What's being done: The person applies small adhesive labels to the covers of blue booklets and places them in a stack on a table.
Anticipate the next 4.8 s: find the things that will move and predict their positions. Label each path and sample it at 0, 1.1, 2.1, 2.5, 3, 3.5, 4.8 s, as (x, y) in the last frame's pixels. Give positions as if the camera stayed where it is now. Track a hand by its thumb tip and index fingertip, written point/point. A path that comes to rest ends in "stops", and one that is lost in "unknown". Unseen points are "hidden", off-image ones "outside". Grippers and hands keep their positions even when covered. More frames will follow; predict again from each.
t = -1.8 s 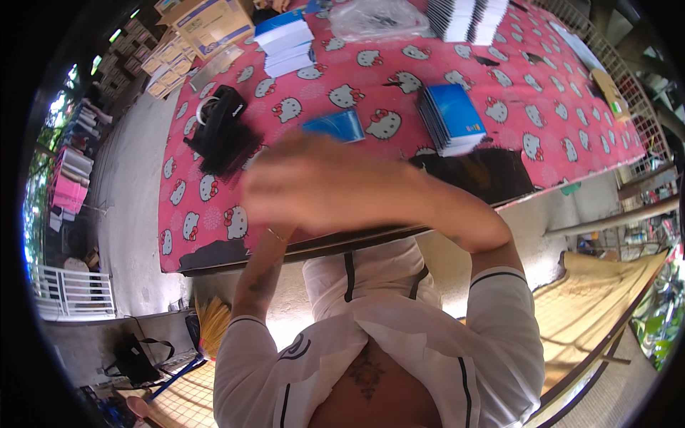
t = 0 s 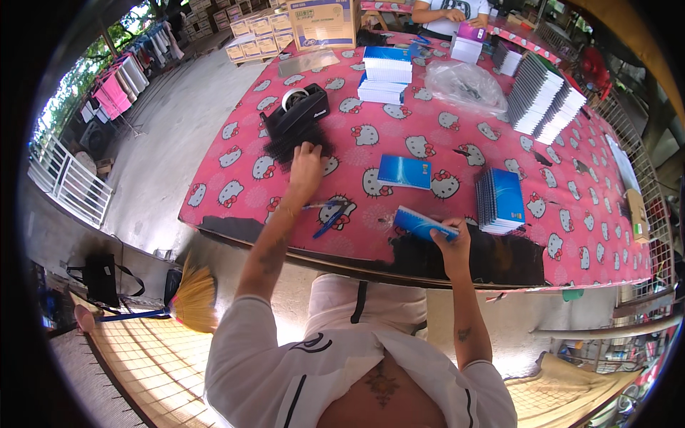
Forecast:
blue booklet: (425, 225) (418, 227) (426, 239) (429, 235) (428, 247) (427, 245) (429, 250)
left hand: (327, 162)/(325, 152) (387, 210)/(389, 199) (422, 244)/(416, 199) (424, 262)/(424, 219) (429, 266)/(428, 223) (429, 272)/(427, 227) (429, 249)/(433, 240)
right hand: (430, 230)/(440, 220) (427, 232)/(425, 221) (423, 237)/(423, 225) (426, 238)/(426, 227) (419, 251)/(419, 235) (419, 247)/(419, 233) (445, 250)/(443, 247)

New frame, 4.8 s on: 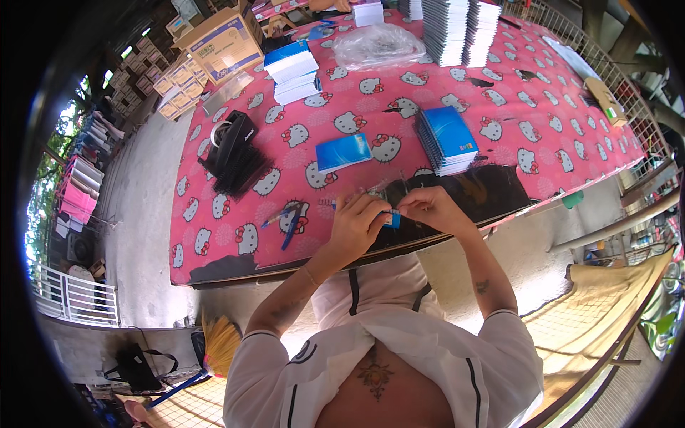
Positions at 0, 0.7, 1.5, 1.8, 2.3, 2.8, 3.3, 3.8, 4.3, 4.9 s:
blue booklet: (387, 218) (457, 118) (448, 131) stops
blue booklet: (344, 152) (344, 152) (342, 151) (389, 197) (381, 199) (380, 198) (380, 200) (389, 201) (379, 207) (369, 213)
left hand: (388, 218)/(387, 207) (452, 102)/(455, 84) (345, 177)/(345, 163) (330, 179)/(333, 170) (287, 183)/(288, 164) (340, 199)/(339, 188) (352, 196)/(350, 183) (370, 218)/(360, 185) (359, 204)/(356, 193) (357, 201)/(348, 177)
right hand: (404, 212)/(402, 209) (469, 116)/(468, 98) (438, 137)/(440, 118) (396, 201)/(400, 178) (390, 201)/(387, 191) (390, 202)/(387, 191) (390, 202)/(387, 193) (393, 200)/(393, 190) (390, 207)/(387, 196) (387, 205)/(384, 194)

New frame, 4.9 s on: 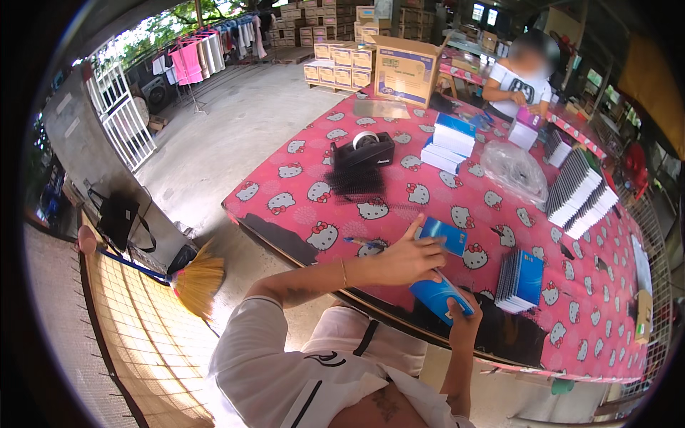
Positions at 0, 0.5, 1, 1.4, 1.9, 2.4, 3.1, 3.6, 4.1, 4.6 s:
blue booklet: (440, 296) (450, 299) (445, 306) (444, 305) (451, 306) (457, 310) (459, 301) (451, 299) (459, 305) (458, 306)
left hand: (438, 281)/(445, 260) (436, 316)/(448, 278) (437, 295)/(436, 285) (438, 307)/(447, 279) (448, 315)/(458, 273) (452, 301)/(451, 294) (444, 302)/(455, 279) (438, 327)/(450, 290) (442, 300)/(451, 294) (441, 303)/(458, 290)
right hand: (453, 300)/(455, 290) (456, 301)/(459, 291) (445, 307)/(449, 296) (445, 305)/(449, 294) (449, 302)/(452, 292) (448, 306)/(451, 297) (442, 302)/(446, 292) (436, 303)/(442, 290) (435, 302)/(439, 294) (434, 304)/(438, 296)

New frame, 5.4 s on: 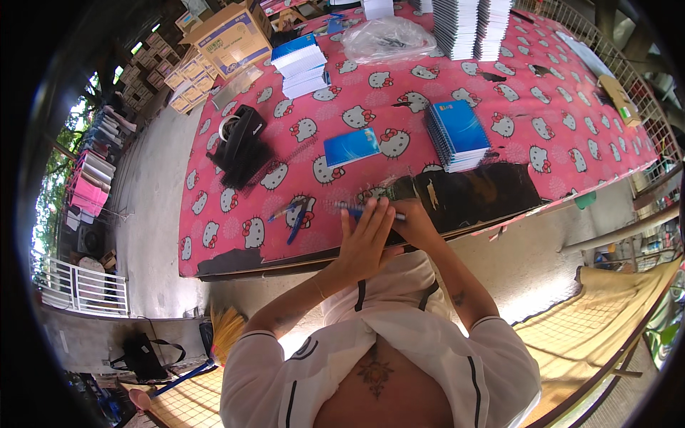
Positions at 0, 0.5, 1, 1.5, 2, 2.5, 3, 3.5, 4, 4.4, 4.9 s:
blue booklet: (370, 214) (390, 213) (393, 218) (399, 221) (468, 122) (459, 125) stops
blue booklet: (351, 147) (351, 147) (351, 147) (351, 147) (351, 147) (351, 147) (390, 226) (375, 197) (371, 188) (386, 189) (393, 187)
left hand: (401, 237)/(391, 201) (396, 212)/(394, 203) (392, 216)/(389, 205) (394, 217)/(391, 204) (443, 135)/(453, 131) (366, 146)/(357, 126) (390, 251)/(382, 215) (367, 210)/(366, 186) (358, 194)/(356, 171) (360, 184)/(357, 161) (351, 179)/(349, 167)
right hand: (385, 217)/(386, 207) (381, 221)/(383, 211) (408, 215)/(404, 209) (411, 212)/(414, 208) (472, 152)/(486, 126) (494, 168)/(503, 147) (400, 254)/(380, 223) (382, 206)/(384, 179) (386, 186)/(392, 174) (395, 189)/(393, 177) (402, 189)/(401, 179)

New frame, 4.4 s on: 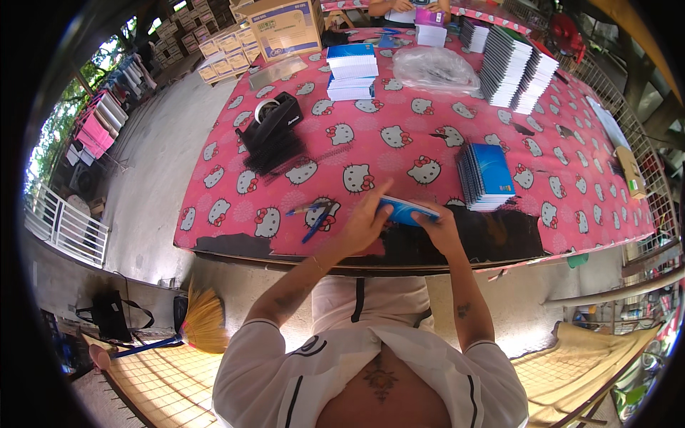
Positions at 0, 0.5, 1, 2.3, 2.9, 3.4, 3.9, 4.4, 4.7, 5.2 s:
blue booklet: (408, 212) (415, 211) (413, 218) (409, 223) (400, 236) (394, 235) (393, 227) (392, 218) (389, 218) (410, 223)
left hand: (383, 202)/(385, 179) (376, 194)/(378, 183) (376, 200)/(379, 188) (407, 241)/(396, 197) (389, 228)/(394, 221) (392, 226)/(389, 217) (400, 256)/(396, 216) (410, 263)/(407, 221) (412, 253)/(411, 219) (410, 221)/(411, 211)
right hand: (415, 213)/(414, 202) (421, 215)/(422, 205) (418, 220)/(418, 208) (410, 222)/(409, 210) (401, 234)/(398, 222) (399, 232)/(396, 222) (400, 229)/(399, 216) (404, 225)/(400, 208) (401, 229)/(399, 215) (411, 229)/(414, 217)

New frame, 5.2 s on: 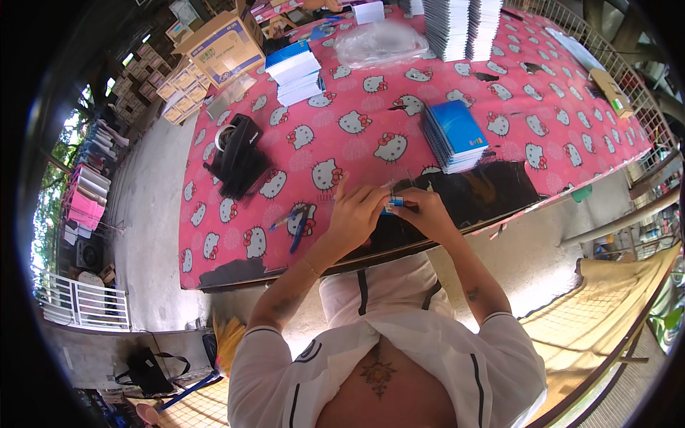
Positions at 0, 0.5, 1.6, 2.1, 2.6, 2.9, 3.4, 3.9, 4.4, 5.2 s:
blue booklet: (387, 204) (390, 203) (454, 108) (472, 74) (466, 114) (462, 124) stops
stack of unbound blue booklets: (294, 73) (294, 73) (294, 73) (294, 73) (294, 73) (294, 73) (294, 73) (308, 71) (312, 95) (303, 113)
left hand: (389, 202)/(388, 193) (391, 200)/(387, 193) (430, 127)/(440, 116) (453, 93)/(451, 78) (459, 96)/(468, 85) (454, 109)/(456, 99) (271, 99)/(273, 106) (271, 80)/(287, 83) (277, 102)/(297, 104) (270, 107)/(274, 111)
right hand: (394, 210)/(395, 197) (399, 207)/(398, 198) (471, 151)/(486, 126) (458, 160)/(492, 113) (487, 127)/(486, 114) (480, 136)/(481, 123) (344, 92)/(348, 90) (317, 69)/(329, 72) (319, 102)/(331, 93) (318, 118)/(331, 91)

